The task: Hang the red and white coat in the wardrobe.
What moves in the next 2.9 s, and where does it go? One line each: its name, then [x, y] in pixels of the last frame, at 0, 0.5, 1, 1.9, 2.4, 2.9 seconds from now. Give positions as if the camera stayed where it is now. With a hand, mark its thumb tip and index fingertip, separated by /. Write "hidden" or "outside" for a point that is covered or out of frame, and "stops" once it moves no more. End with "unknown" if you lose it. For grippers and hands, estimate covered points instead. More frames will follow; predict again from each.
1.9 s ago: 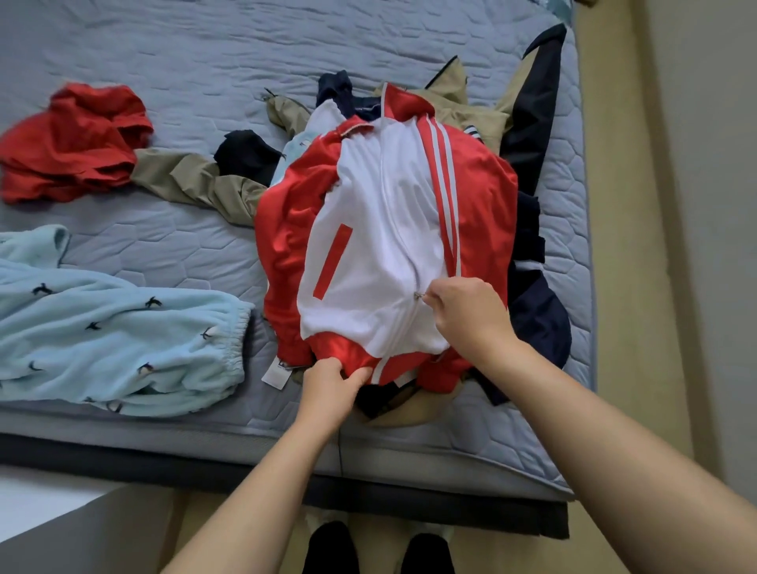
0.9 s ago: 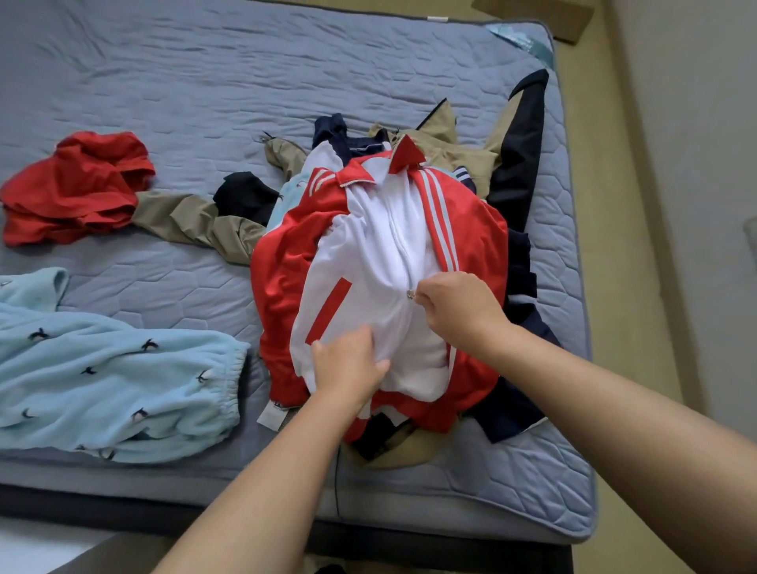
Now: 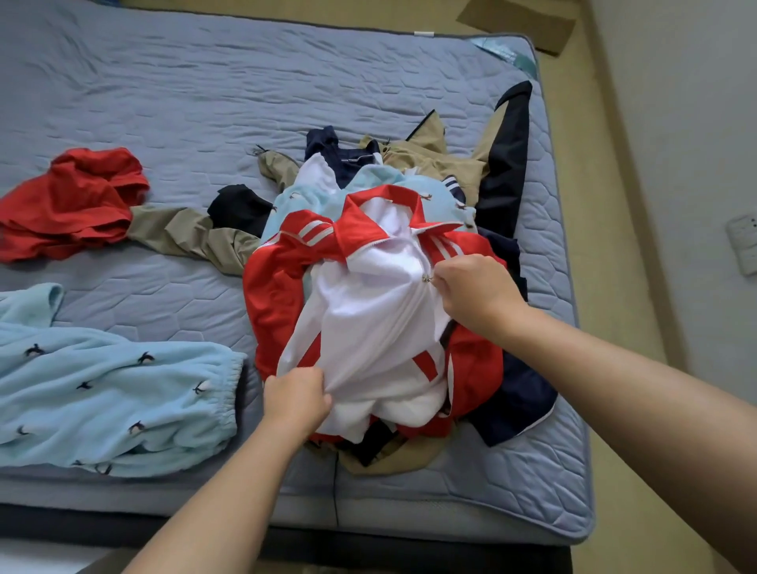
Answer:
red and white jacket: [373, 310] [378, 311] [396, 318] [379, 338] [290, 424] hidden
left hand: [322, 385]/[319, 385] [366, 343]/[360, 348] [395, 250]/[382, 284] [351, 333]/[350, 321] outside unknown
right hand: [443, 273]/[448, 285] [432, 284]/[441, 298] [424, 342]/[436, 355] [415, 318]/[416, 297] unknown

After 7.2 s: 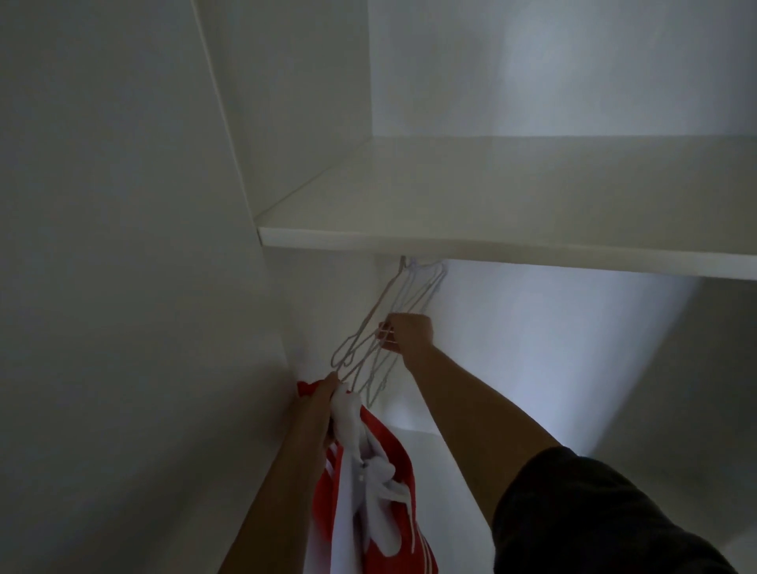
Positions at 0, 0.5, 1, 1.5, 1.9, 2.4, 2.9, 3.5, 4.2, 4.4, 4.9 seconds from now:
red and white jacket: hidden hidden [522, 571] outside outside outside outside outside outside outside [685, 458]
white wire hanger: [405, 314] [487, 328] [614, 354] outside outside outside outside outside outside outside [714, 356]
right hand: [390, 323]/[385, 325] [496, 320]/[483, 322] [643, 359]/[622, 359] outside outside outside outside outside outside [747, 439]/[744, 472] [720, 344]/[720, 362]

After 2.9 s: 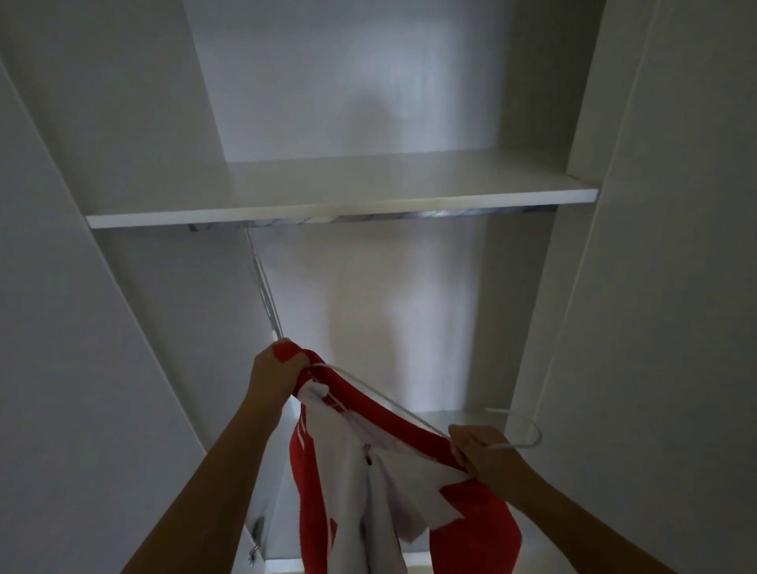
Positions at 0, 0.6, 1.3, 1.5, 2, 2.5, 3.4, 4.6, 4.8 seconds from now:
red and white jacket: [381, 485] [391, 472] [408, 451] [413, 405] [425, 347] [421, 319] [425, 333] stops
white wire hanger: [432, 428] [453, 439] [419, 343] [417, 312] [425, 279] [428, 244] [428, 252] stops
left hand: [303, 360]/[306, 358] [322, 321]/[323, 327] [353, 378]/[353, 371] [380, 327]/[379, 310] [393, 284]/[394, 283] [392, 250]/[391, 251] [393, 262]/[392, 265] [395, 267]/[393, 270] [397, 269]/[394, 271]
right hand: [449, 427]/[461, 460] [428, 433]/[429, 436] [410, 340]/[411, 359] [413, 313]/[412, 331] [436, 274]/[433, 284] [435, 232]/[434, 240] [428, 317]/[436, 321] [434, 317]/[433, 323] [440, 329]/[439, 330]

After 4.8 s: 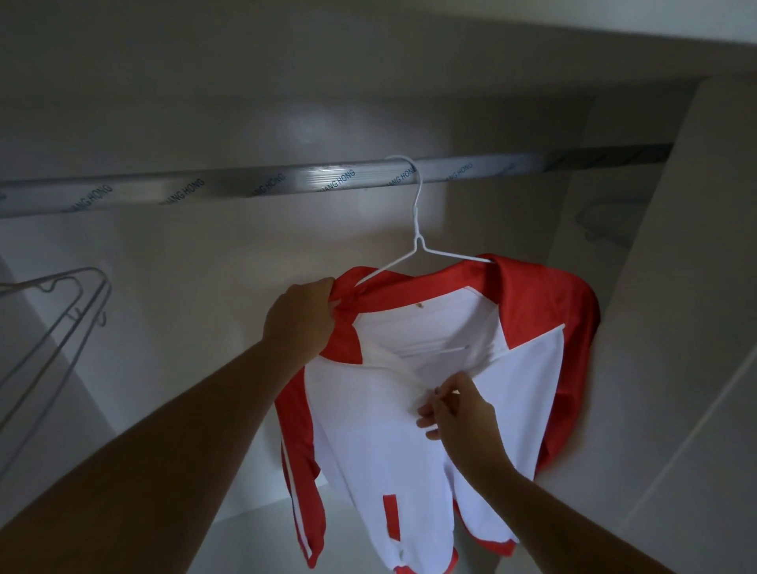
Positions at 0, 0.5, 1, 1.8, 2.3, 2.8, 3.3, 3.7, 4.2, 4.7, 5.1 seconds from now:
red and white jacket: [414, 414] [427, 413] [434, 414] [413, 407] [448, 386] [434, 404] [454, 424] [442, 404] [430, 401] [417, 404] [410, 387]
white wire hanger: [419, 249] [419, 249] [419, 249] [419, 249] [405, 242] [397, 250] [405, 252] [402, 249] [399, 230] stops
left hand: [337, 290]/[332, 296] [351, 391]/[323, 341] [411, 420]/[396, 422] [395, 361]/[392, 370] [451, 283]/[436, 262] [425, 268]/[404, 276] [445, 264]/[426, 272] [434, 282]/[427, 294] [398, 275]/[417, 278] [357, 264]/[346, 268] [341, 273]/[341, 282]
right hand: [435, 395]/[436, 399] [444, 409]/[433, 419] [437, 368]/[428, 379] [467, 310]/[455, 319] [515, 337]/[500, 314] [502, 421]/[490, 398] [526, 465]/[543, 459] [515, 355]/[513, 374] [516, 363]/[509, 374] [504, 365]/[511, 379] [517, 357]/[514, 364]

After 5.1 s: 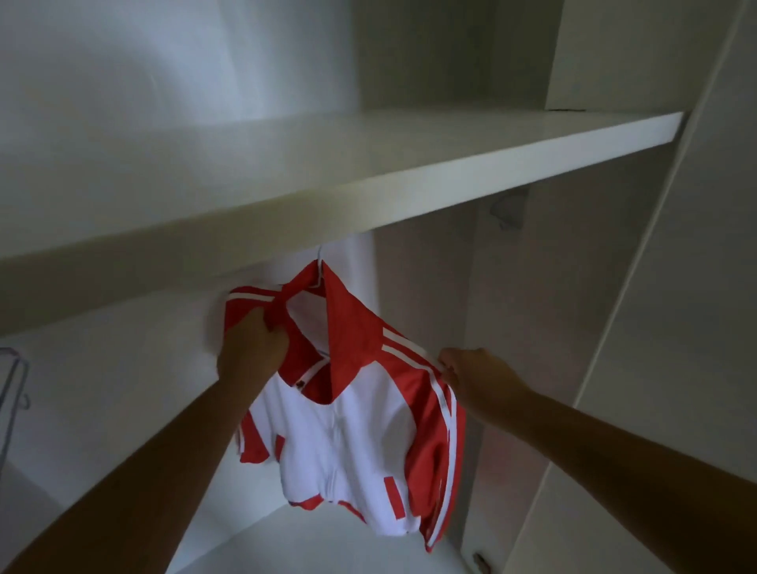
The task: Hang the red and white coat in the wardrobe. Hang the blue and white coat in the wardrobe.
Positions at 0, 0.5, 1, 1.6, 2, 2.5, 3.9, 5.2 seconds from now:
red and white jacket: [352, 414] [397, 446] [397, 446] hidden hidden hidden hidden hidden
left hand: [274, 317]/[276, 323] [525, 419]/[557, 429] unknown
right hand: [441, 368]/[441, 373] [711, 479]/[696, 454] unknown

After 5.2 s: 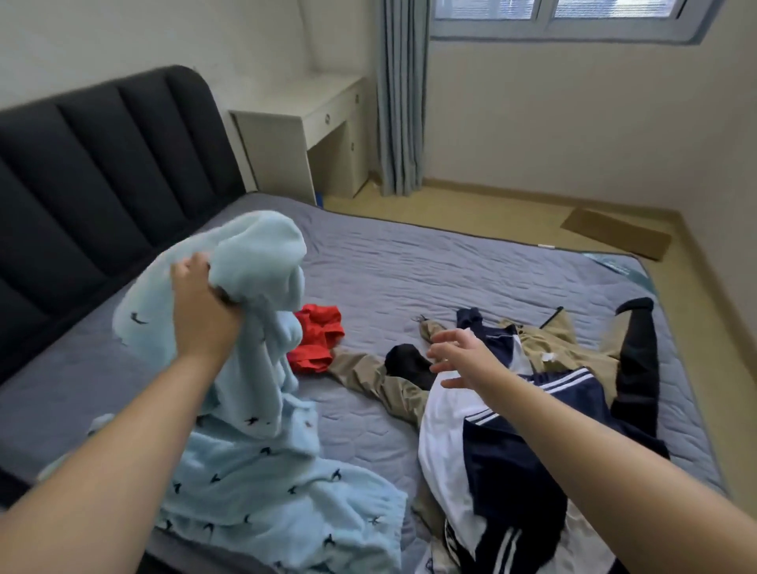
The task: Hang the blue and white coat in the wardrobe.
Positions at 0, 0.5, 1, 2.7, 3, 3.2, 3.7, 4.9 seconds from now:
light blue penguin fleece top: [237, 308] [256, 403] [256, 403] [256, 403] [256, 403] [256, 403] [262, 385] [302, 249]
navy track pants with white stripes: [532, 456] [532, 456] [549, 458] hidden [353, 388] [280, 453] [228, 453] [228, 453]
left hand: [233, 292]/[228, 275] [424, 468]/[429, 460] [460, 508]/[466, 502] unknown
right hand: [432, 348]/[430, 341] [518, 482]/[514, 471] [537, 476]/[542, 476] [494, 441]/[487, 400] [387, 453]/[381, 460] [291, 460]/[282, 452] [336, 460]/[341, 445] [291, 277]/[292, 267]

